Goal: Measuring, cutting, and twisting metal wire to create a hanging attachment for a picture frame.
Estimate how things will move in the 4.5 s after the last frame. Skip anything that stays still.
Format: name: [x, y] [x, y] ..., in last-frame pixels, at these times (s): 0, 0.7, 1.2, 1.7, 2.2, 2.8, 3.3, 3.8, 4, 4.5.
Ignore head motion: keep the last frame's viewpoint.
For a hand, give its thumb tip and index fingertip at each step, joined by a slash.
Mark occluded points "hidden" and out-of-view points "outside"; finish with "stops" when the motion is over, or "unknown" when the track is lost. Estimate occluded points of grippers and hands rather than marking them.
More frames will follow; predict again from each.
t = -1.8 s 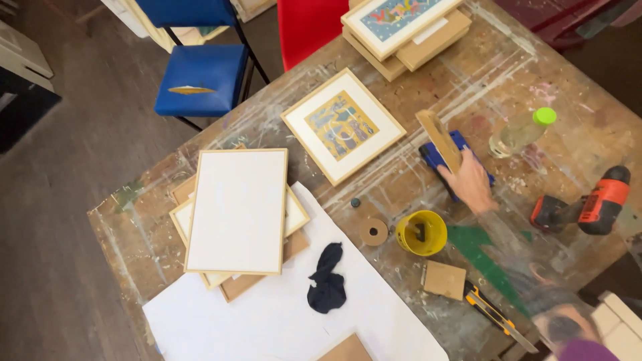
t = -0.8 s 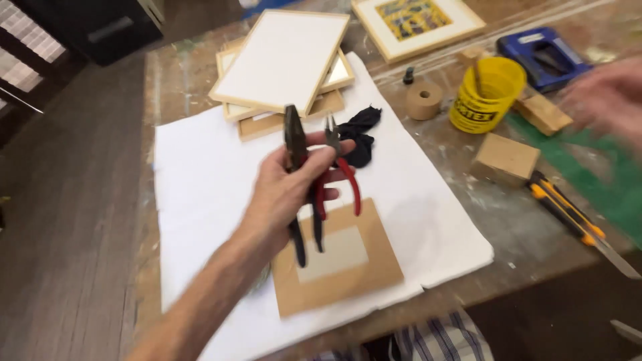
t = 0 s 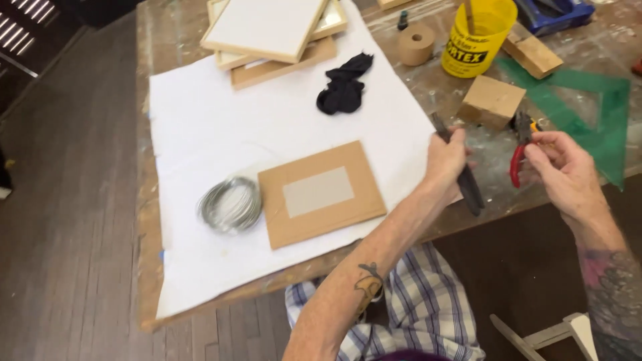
large pliers with black and red handles: [457, 165] [441, 144] stops
small red-handled cutting pliers: [525, 148] [450, 182] [450, 183] [450, 183] [450, 183] [450, 183] [450, 183] [450, 183] [438, 176] hidden
left hand: [462, 130]/[459, 132] [472, 106]/[465, 103] [247, 243]/[244, 234] [246, 244]/[243, 243] [249, 243]/[247, 241] [238, 241]/[240, 243] [240, 243]/[239, 243] [241, 242]/[242, 241] [236, 242]/[236, 239] [227, 233]/[230, 233]
right hand: [527, 149]/[527, 143] [439, 199]/[441, 191] [326, 157]/[323, 150] [303, 152]/[300, 151] [384, 181]/[387, 181] [387, 188]/[389, 194] [390, 183]/[396, 189] [380, 175]/[379, 179] [420, 186]/[427, 174] unknown

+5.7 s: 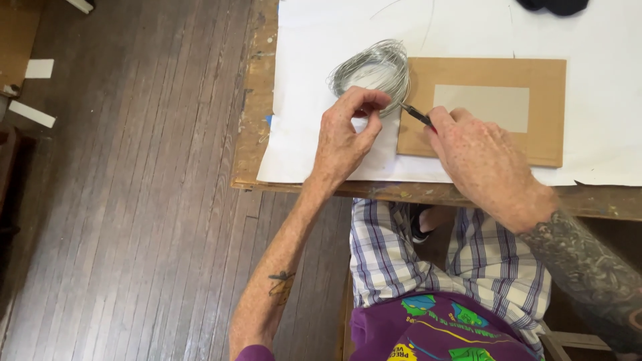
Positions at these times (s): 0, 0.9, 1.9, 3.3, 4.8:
small red-handled cutting pliers: [429, 122] [394, 119] [429, 96] outside outside
coil of silver wire: [371, 78] [371, 84] [373, 77] [354, 22] [354, 22]
single strand of thin silver wire: hidden hidden [397, 96] [467, 115] [473, 155]
left hand: [373, 116]/[388, 104] [373, 112]/[348, 105] [376, 108]/[353, 109] [464, 121]/[471, 114] [412, 145]/[417, 137]
right hand: [424, 136]/[440, 133] [391, 120]/[413, 113] [383, 110]/[388, 96] outside [562, 151]/[555, 148]

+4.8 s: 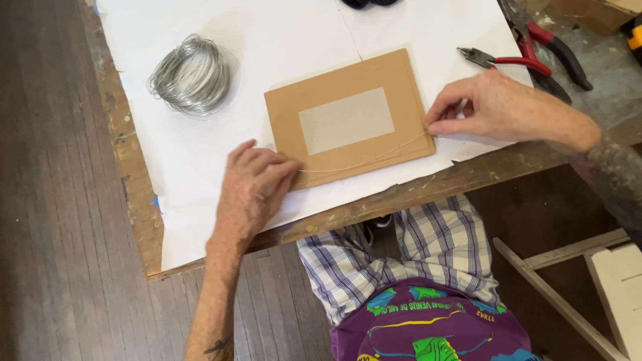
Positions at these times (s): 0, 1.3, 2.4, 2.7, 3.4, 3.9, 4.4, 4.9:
single strand of thin silver wire: [359, 165] [358, 164] [360, 164] [361, 165] [359, 164] [398, 96] [331, 56] [364, 31]
left hand: [300, 175]/[301, 167] [278, 175]/[280, 152] [271, 171]/[283, 149] [271, 170]/[282, 148] [272, 172]/[284, 151] [376, 245]/[358, 204] [360, 196]/[351, 171] [373, 169]/[359, 131]
right hand: [433, 134]/[429, 130] [431, 136]/[436, 131] [434, 132]/[442, 132] [437, 131]/[439, 131] [430, 134]/[441, 127] [435, 72]/[437, 73] [408, 191]/[410, 162] [506, 80]/[504, 60]

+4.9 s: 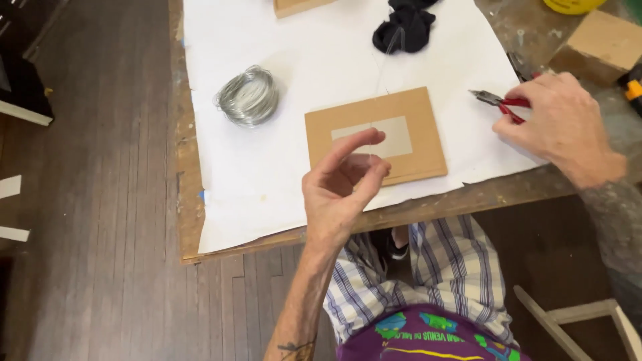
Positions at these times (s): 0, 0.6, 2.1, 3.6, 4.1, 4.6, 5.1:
small red-handled cutting pliers: [504, 103] [464, 174] [405, 172] [386, 178] [374, 161] [379, 170] [398, 192]
single strand of thin silver wire: [386, 60] [445, 85] [427, 154] [440, 152] [457, 159] [463, 158] [490, 186]
left hand: [386, 165]/[377, 133] [414, 188]/[414, 136] [420, 175]/[439, 192] [398, 180]/[398, 205] [387, 162]/[388, 188] [389, 173]/[393, 193] [409, 198]/[414, 221]
right hand: [511, 115]/[510, 99] [450, 192]/[435, 163] [464, 163]/[429, 147] [406, 148]/[402, 151] [416, 132]/[400, 121] [413, 149]/[417, 136] [419, 140]/[407, 133]

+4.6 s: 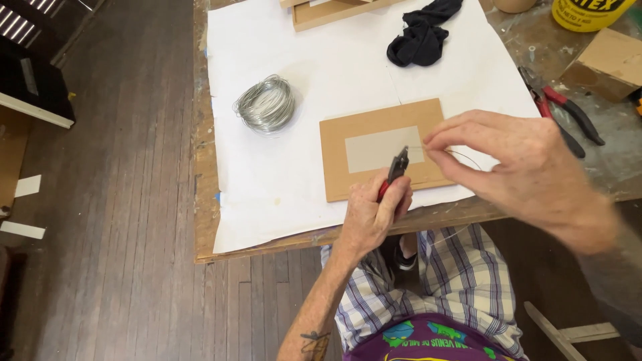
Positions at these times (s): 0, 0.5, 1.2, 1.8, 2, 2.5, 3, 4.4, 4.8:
small red-handled cutting pliers: [393, 178] [412, 200] [365, 186] [392, 190] [393, 187] [400, 186] [403, 186] [408, 187] [410, 192]
single strand of thin silver wire: [476, 166] [502, 194] [465, 157] [474, 184] [485, 228] [526, 223] [528, 248] [539, 240] [536, 249]
left hand: [404, 180]/[406, 200] [422, 205]/[427, 228] [373, 184]/[380, 196] [403, 191]/[404, 209] [405, 189]/[403, 206] [410, 191]/[400, 194] [409, 187]/[415, 209] [413, 192]/[415, 212] [417, 194]/[416, 211]
right hand: [428, 157]/[432, 145] [434, 149]/[423, 142] [555, 158]/[543, 164] [417, 173]/[419, 157] [414, 170]/[413, 151] [433, 165]/[444, 189] [429, 176]/[432, 155] [438, 189]/[438, 169] [441, 174]/[443, 175]

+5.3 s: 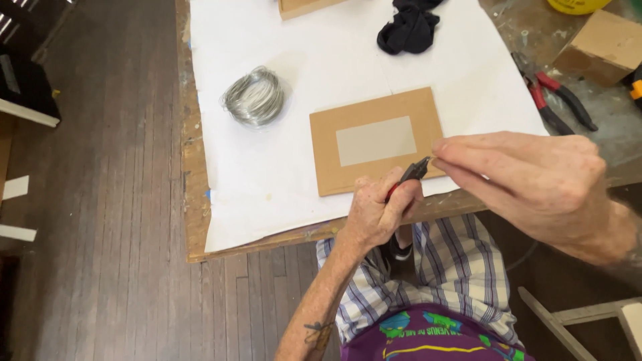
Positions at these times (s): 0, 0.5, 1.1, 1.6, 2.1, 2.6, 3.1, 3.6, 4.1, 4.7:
small red-handled cutting pliers: [405, 182] [408, 180] [408, 184] [408, 182] [408, 178] [410, 185] [411, 180] [411, 183] [437, 185] [463, 206]
single strand of thin silver wire: [533, 246] [442, 169] [543, 243] [532, 243] [444, 173] [447, 169] [446, 152] [526, 213] [564, 150] [515, 107]
left hand: [411, 182]/[414, 202] [416, 187]/[408, 201] [415, 186]/[415, 204] [414, 184]/[412, 206] [413, 185]/[409, 204] [419, 188]/[416, 203] [418, 183]/[420, 205] [420, 189]/[408, 202] [409, 194]/[460, 210] [430, 195]/[433, 195]
right hand: [443, 161]/[444, 149] [448, 169]/[448, 192] [439, 166]/[446, 169] [445, 162]/[445, 149] [449, 176]/[441, 179] [448, 162]/[450, 174] [450, 161]/[454, 150] [453, 169]/[453, 192] [427, 196]/[403, 182] [452, 228]/[454, 243]

